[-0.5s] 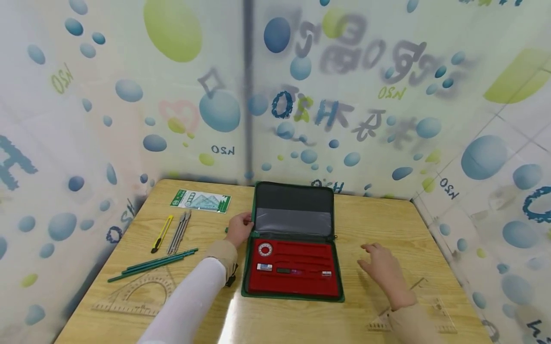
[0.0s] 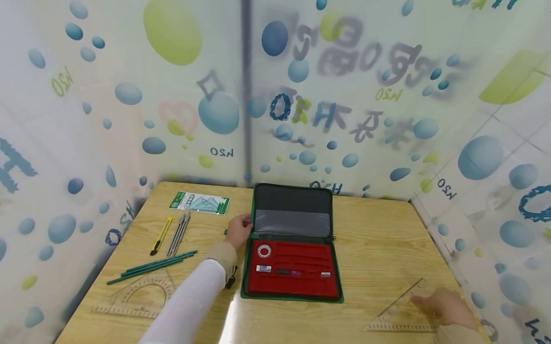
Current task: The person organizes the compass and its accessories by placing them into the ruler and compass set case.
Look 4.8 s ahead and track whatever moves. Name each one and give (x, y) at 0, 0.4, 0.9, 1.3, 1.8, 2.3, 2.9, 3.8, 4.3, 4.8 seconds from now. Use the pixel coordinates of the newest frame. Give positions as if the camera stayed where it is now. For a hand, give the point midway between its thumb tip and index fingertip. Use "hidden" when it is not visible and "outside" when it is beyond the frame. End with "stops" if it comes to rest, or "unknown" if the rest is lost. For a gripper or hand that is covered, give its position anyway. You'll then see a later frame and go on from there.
clear plastic set square with curve cutouts: (415, 312) (414, 311) (414, 310) (405, 292) (391, 267) (356, 230) (312, 203) (309, 198) (304, 204) (306, 207)

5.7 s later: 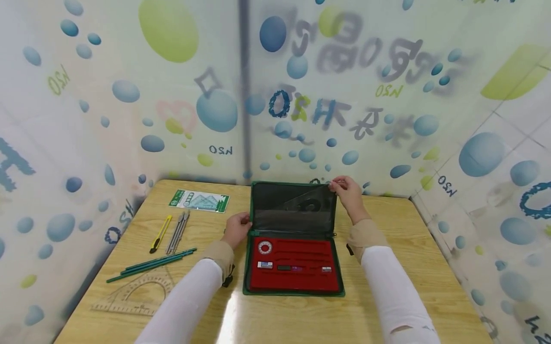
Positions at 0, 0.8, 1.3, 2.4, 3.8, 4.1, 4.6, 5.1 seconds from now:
clear plastic set square with curve cutouts: (306, 202) (307, 213) stops
yellow utility knife: (161, 234) (161, 234) (161, 234) (161, 234) (161, 232) (161, 231) (161, 230) (178, 212)
left hand: (247, 218) (249, 218) (249, 218) (248, 217) (151, 228) (150, 240) (147, 240) (163, 224)
right hand: (328, 181) (325, 192) (328, 200) (328, 219) (329, 224) stops

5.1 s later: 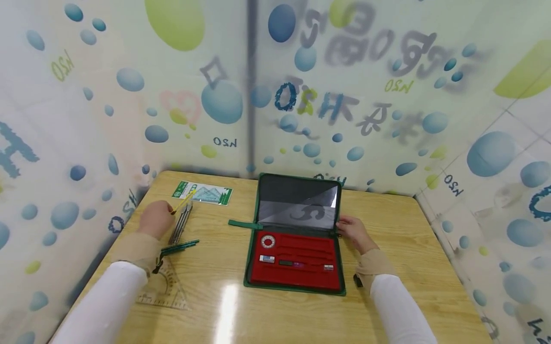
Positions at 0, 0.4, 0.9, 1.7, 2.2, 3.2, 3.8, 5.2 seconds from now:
yellow utility knife: (182, 204) (215, 200) (241, 209) (272, 219) (291, 227) (307, 240) stops
left hand: (166, 216) (198, 210) (225, 213) (257, 221) (275, 228) (291, 239) stops

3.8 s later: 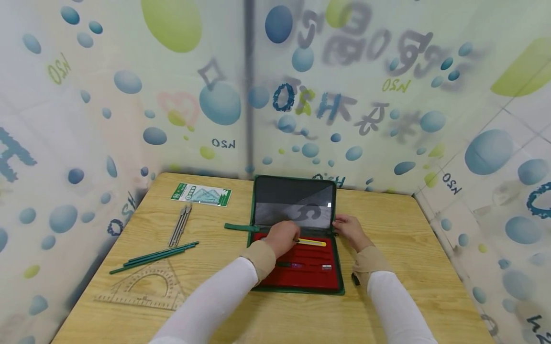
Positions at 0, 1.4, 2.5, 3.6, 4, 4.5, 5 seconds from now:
silver metal compass: (177, 226) (177, 226) hidden (178, 225) (176, 221) (177, 220) (175, 212)
left hand: (291, 242) (291, 242) (183, 210) (173, 225) (168, 224) (165, 227) (166, 219)

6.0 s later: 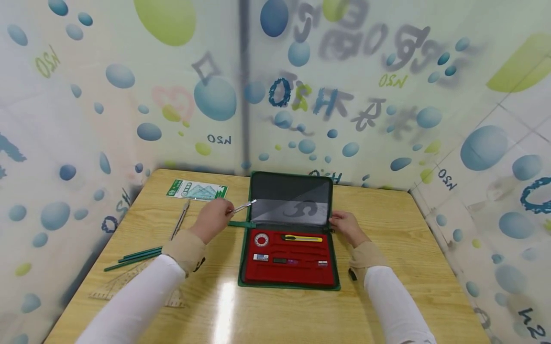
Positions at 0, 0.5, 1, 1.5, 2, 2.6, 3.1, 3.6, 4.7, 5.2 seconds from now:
silver metal compass: (239, 208) (284, 227) (305, 250) (305, 254) (305, 255) (306, 255) (306, 256) (304, 255) stops
left hand: (229, 215) (271, 231) (294, 252) (293, 256) (295, 256) (296, 256) (296, 259) (293, 255) (172, 221) (174, 220)

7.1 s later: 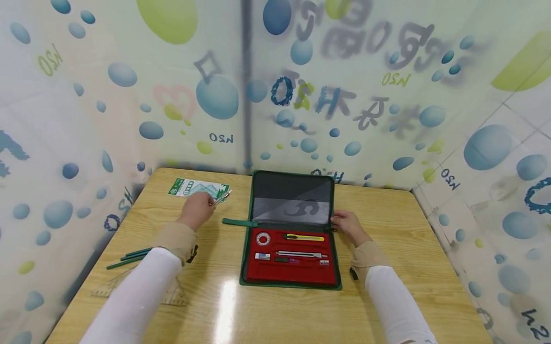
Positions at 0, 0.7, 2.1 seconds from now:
silver metal divider compass: (218, 201) (249, 205) (305, 241)
left hand: (209, 207) (238, 212) (294, 243)

